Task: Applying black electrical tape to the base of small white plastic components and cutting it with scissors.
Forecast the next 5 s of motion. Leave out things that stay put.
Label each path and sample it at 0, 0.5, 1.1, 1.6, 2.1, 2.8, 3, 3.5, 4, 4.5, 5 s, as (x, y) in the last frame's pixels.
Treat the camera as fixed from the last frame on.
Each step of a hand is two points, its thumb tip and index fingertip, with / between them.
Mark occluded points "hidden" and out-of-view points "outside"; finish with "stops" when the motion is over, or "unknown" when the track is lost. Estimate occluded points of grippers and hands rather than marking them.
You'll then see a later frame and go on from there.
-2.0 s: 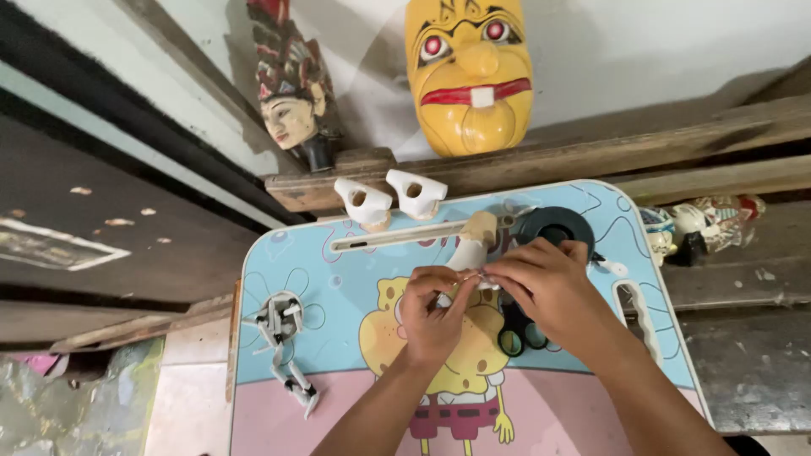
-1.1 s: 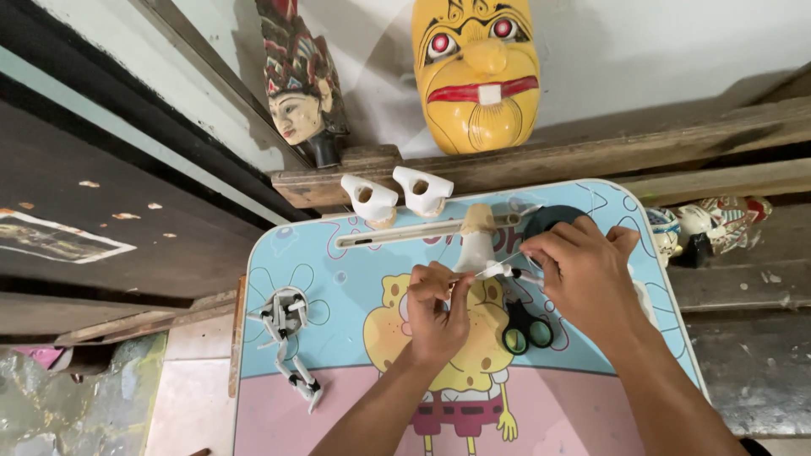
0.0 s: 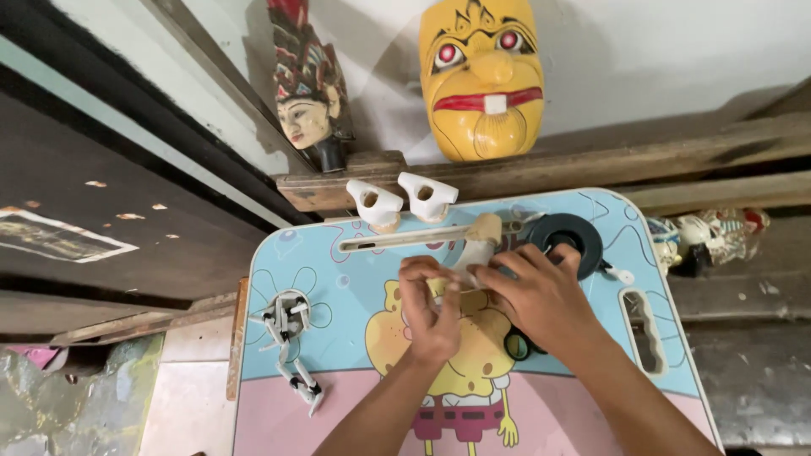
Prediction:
white puppet torso with wooden base: (476, 250) (482, 276) (480, 261) (478, 257) (477, 259) (473, 257) (473, 259) (467, 262) (460, 266) stops
white puppet arm with black band and string: (466, 280) (519, 283) (523, 271) (513, 266) hidden hidden hidden hidden (483, 247) stops
white puppet arm with black band: (309, 388) (309, 388) (309, 388) (309, 388) (309, 388) (309, 388) (309, 388) (309, 388) (307, 391) (306, 393) (306, 371)
left hand: (453, 278)/(445, 276) (475, 297)/(463, 250) (483, 283)/(460, 249) (487, 280)/(457, 248) (464, 274)/(464, 239) (461, 267)/(453, 237) (459, 280)/(452, 241) (449, 295)/(442, 258) (399, 332)/(383, 297) (304, 387)/(282, 346) (311, 381)/(297, 353)
right hand: (495, 286)/(477, 272) (499, 288)/(493, 253) (536, 261)/(519, 227) (519, 271)/(510, 237) (487, 297)/(490, 235) (480, 286)/(492, 245) (483, 287)/(492, 241) (483, 294)/(483, 257) (486, 273)/(483, 261) (494, 276)/(489, 266) (495, 278)/(490, 267)

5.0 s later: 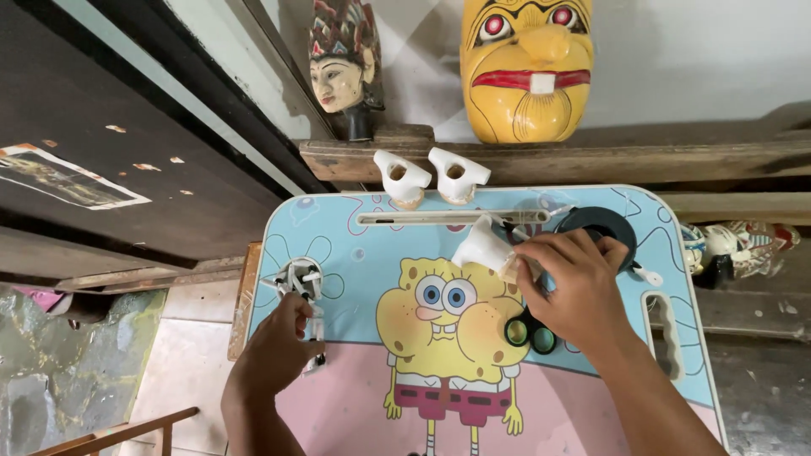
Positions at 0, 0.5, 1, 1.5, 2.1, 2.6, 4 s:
white puppet arm with black band: (317, 339) (372, 329) (471, 286) (492, 264) (481, 262) (488, 264) (491, 272)
white puppet arm with black band: (308, 355) (361, 337) (472, 315) (502, 291) (527, 255) (553, 258) (539, 285)
left hand: (320, 350)/(308, 321) (363, 349)/(363, 313) (473, 300)/(465, 259) (502, 281)/(486, 257) (490, 270)/(492, 254) (494, 273)/(499, 256) (500, 281)/(504, 268)
right hand: (522, 264)/(519, 252) (525, 263)/(521, 252) (523, 259)/(521, 249) (507, 281)/(504, 255) (541, 260)/(528, 248) (541, 256)/(523, 262) (514, 269)/(518, 269)

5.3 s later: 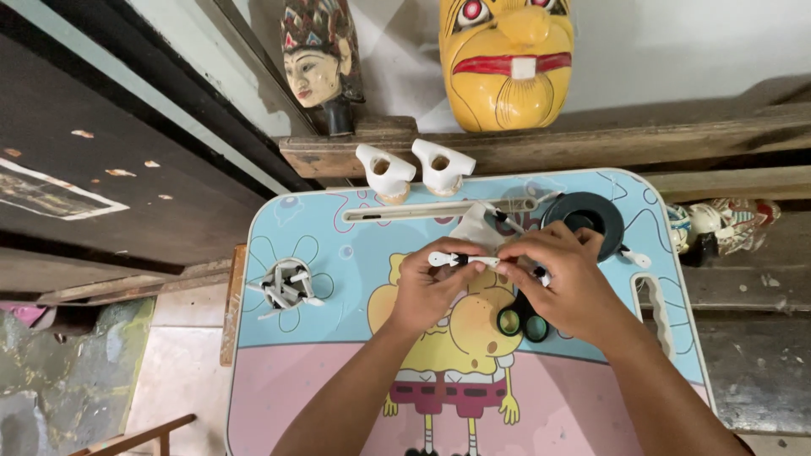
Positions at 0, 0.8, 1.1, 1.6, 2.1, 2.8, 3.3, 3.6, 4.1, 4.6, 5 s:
white puppet arm with black band: (457, 260) (456, 253) (458, 250) (456, 246) (457, 251) (481, 231) (465, 251) (461, 253) (428, 241) (428, 239) (433, 237)
white puppet arm with black band: (535, 272) (534, 270) (533, 269) (521, 276) (530, 274) (547, 263) (532, 276) (530, 280) (521, 276) (526, 300) (524, 301)
left hand: (481, 266)/(477, 251) (484, 262)/(476, 252) (488, 268)/(474, 255) (485, 263)/(464, 236) (483, 264)/(461, 233) (464, 254)/(472, 241) (487, 268)/(487, 264) (480, 263)/(479, 255) (435, 239)/(448, 239) (438, 254)/(448, 249) (435, 241)/(456, 243)
right hand: (508, 262)/(499, 262) (500, 264)/(492, 260) (501, 269)/(498, 265) (504, 278)/(499, 257) (494, 267)/(496, 260) (509, 254)/(514, 247) (496, 266)/(495, 260) (494, 269)/(494, 263) (513, 282)/(512, 276) (497, 297)/(506, 287) (489, 292)/(492, 290)

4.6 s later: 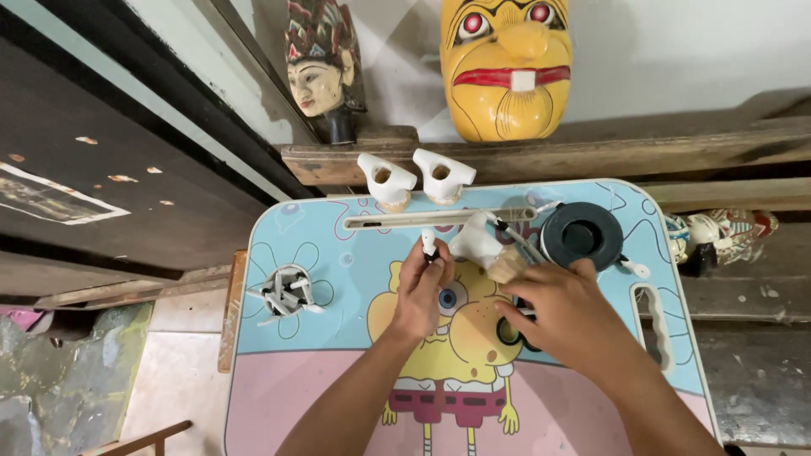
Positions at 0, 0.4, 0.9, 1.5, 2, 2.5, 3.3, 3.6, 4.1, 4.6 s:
white puppet arm with black band: (430, 250) (435, 248) (443, 255) (458, 265) (463, 255) (452, 271) stops
left hand: (439, 265)/(449, 260) (437, 252)/(457, 255) (441, 256)/(472, 246) (467, 270)/(466, 259) (477, 269)/(491, 252) (488, 274)/(485, 272) (486, 272)/(485, 262) (489, 274)/(489, 264) (489, 273)/(486, 266) (484, 274)/(482, 269)
right hand: (498, 308)/(506, 299) (489, 303)/(492, 301) (497, 273)/(489, 270) (501, 270)/(495, 262) (506, 275)/(502, 266) (506, 272)/(493, 257) (502, 273)/(501, 266) (501, 275)/(499, 267) (500, 279)/(494, 269) (495, 277)/(491, 268)

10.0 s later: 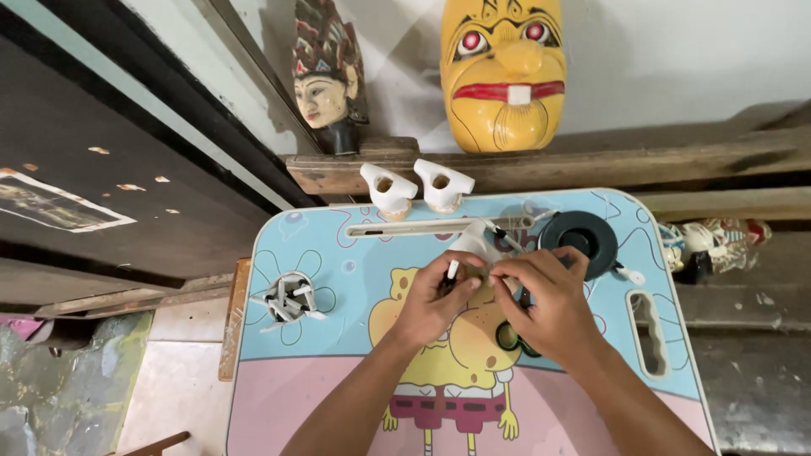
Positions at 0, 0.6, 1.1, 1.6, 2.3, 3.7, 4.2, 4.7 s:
white puppet arm with black band: (451, 272) (448, 274) (446, 273) (450, 270) (451, 273) (467, 268) (483, 290) (482, 292)
left hand: (478, 284)/(482, 268) (479, 277)/(479, 266) (478, 276)/(478, 273) (480, 277)/(479, 275) (483, 278)/(480, 272) (467, 272)/(480, 264) (486, 286)/(493, 271) (484, 283)/(493, 269)

